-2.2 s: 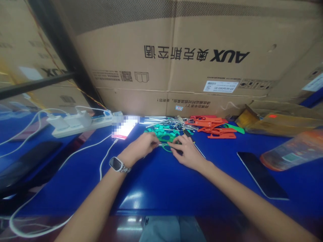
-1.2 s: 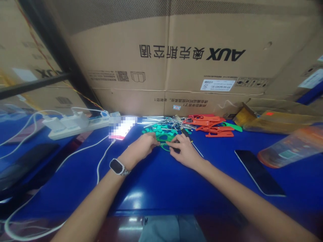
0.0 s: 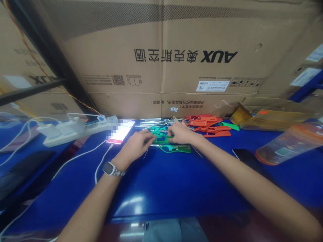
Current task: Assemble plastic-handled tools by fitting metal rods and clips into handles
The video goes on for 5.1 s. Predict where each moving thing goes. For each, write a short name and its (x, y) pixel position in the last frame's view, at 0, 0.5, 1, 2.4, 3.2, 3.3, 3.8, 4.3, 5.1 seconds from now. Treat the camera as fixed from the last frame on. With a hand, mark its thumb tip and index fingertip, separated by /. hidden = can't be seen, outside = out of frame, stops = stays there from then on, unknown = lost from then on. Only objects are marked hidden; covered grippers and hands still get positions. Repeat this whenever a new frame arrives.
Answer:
green plastic handle base half: (175, 149) (175, 149) (175, 149) (171, 149) (169, 150) (169, 150) (170, 150) (168, 149) (172, 139)
green plastic handle cover half: (171, 133) (179, 130) (174, 142) (171, 147) (169, 148) (169, 148) (170, 148) (168, 147) (173, 137)
silver metal rod: (151, 145) (156, 145) (156, 145) (135, 144) (134, 144) (134, 143) (135, 143) (136, 143) (138, 122)
left hand: (155, 139)/(156, 140) (160, 135)/(162, 136) (164, 129)/(165, 133) (166, 152)/(166, 144) (166, 153)/(164, 145) (166, 154)/(165, 145) (166, 154)/(164, 146) (167, 153)/(164, 147) (169, 140)/(168, 131)
right hand: (169, 140)/(171, 137) (183, 136)/(177, 130) (174, 149)/(173, 141) (171, 152)/(170, 148) (169, 153)/(167, 147) (169, 153)/(167, 147) (170, 153)/(170, 146) (171, 153)/(172, 146) (173, 144)/(169, 143)

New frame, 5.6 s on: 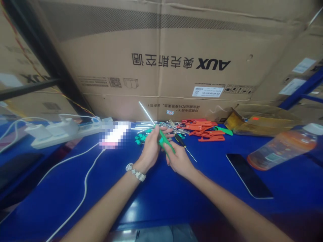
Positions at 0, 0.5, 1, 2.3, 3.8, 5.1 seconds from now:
green plastic handle base half: (166, 143) (165, 148) (160, 157) (160, 143) (128, 140) (147, 147)
green plastic handle cover half: (167, 142) (166, 148) (161, 157) hidden hidden hidden
silver metal rod: (147, 114) (155, 110) (159, 110) (183, 128) (141, 121) (165, 135)
left hand: (159, 124)/(167, 129) (163, 121)/(167, 127) (167, 124)/(165, 132) (168, 143)/(167, 148) (133, 137)/(130, 147) (154, 144)/(151, 147)
right hand: (164, 144)/(163, 153) (165, 145)/(162, 154) (159, 153)/(162, 162) (170, 132)/(171, 134) (135, 144)/(139, 142) (178, 126)/(175, 129)

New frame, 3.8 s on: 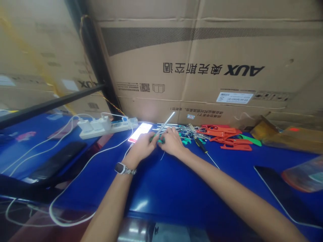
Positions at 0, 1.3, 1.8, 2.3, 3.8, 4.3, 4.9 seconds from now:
green plastic handle base half: (154, 138) (171, 147) (170, 147) (177, 143) (180, 142) (183, 148) (191, 150)
green plastic handle cover half: hidden hidden hidden (177, 143) (181, 141) (184, 147) (191, 149)
silver metal rod: (167, 122) (189, 138) (187, 138) (199, 130) (210, 131) (200, 111) (176, 117)
left hand: (159, 135)/(156, 145) (177, 145)/(174, 147) (177, 145)/(174, 147) (183, 143)/(182, 145) (181, 147)/(177, 146) (184, 138)/(184, 148) (188, 129)/(185, 135)
right hand: (158, 142)/(161, 141) (204, 129)/(199, 132) (202, 129)/(199, 131) (183, 137)/(183, 137) (191, 136)/(190, 139) (187, 139)/(185, 143) (188, 141)/(187, 144)

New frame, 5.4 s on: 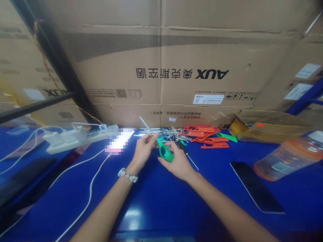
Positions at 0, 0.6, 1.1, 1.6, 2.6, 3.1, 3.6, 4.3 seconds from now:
green plastic handle base half: (166, 152) (169, 151) (161, 160) (167, 164) (168, 160) (164, 157) stops
green plastic handle cover half: (166, 151) (170, 149) (161, 159) (167, 162) (168, 158) (164, 156) stops
silver metal rod: (147, 126) (146, 125) (132, 149) (129, 159) (121, 167) (118, 166) stops
black and yellow screwdriver: (187, 155) (187, 155) (187, 155) (187, 155) (182, 139) (171, 133) (176, 132) (180, 134)
left hand: (159, 134)/(158, 139) (157, 132)/(157, 136) (144, 144)/(142, 154) (167, 168)/(167, 158) (168, 161)/(170, 158) (159, 154)/(162, 153) (157, 146)/(159, 145) (164, 147)/(164, 149)
right hand: (159, 158)/(163, 147) (166, 155)/(163, 143) (163, 165)/(158, 157) (166, 167)/(163, 160) (180, 140)/(184, 140) (167, 134)/(170, 132) (171, 132)/(175, 132) (176, 134)/(179, 135)

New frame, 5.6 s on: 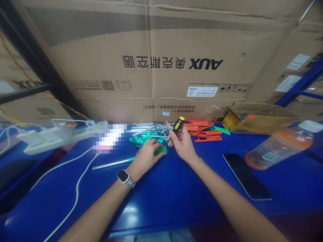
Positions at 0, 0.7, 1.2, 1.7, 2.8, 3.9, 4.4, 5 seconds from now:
black and yellow screwdriver: (176, 130) (174, 131) (178, 130) (178, 130) (169, 129) (171, 133) (167, 131) (165, 130)
left hand: (166, 152)/(165, 148) (165, 151)/(164, 147) (163, 146)/(163, 148) (163, 145)/(164, 146) (165, 153)/(164, 148) stops
right hand: (170, 132)/(174, 131) (168, 133)/(172, 129) (174, 128)/(178, 128) (173, 128)/(178, 127) (162, 133)/(166, 129) (164, 141)/(164, 138) (159, 141)/(167, 141) (161, 141)/(164, 141)

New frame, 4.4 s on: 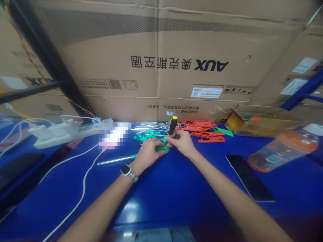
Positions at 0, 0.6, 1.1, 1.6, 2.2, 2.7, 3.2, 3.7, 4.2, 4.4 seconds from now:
left hand: (167, 152)/(167, 147) (167, 152)/(166, 147) (167, 152)/(166, 147) (166, 152)/(165, 148) (178, 127)/(175, 124) (169, 133)/(168, 123) (167, 152)/(167, 148) stops
right hand: (163, 140)/(171, 140) (165, 140)/(168, 140) (163, 139)/(165, 137) (164, 140)/(172, 141) (166, 139)/(169, 139) (167, 136)/(168, 135) (164, 130)/(166, 131) (169, 130)/(165, 131) (167, 131)/(165, 129) (162, 135)/(168, 135)

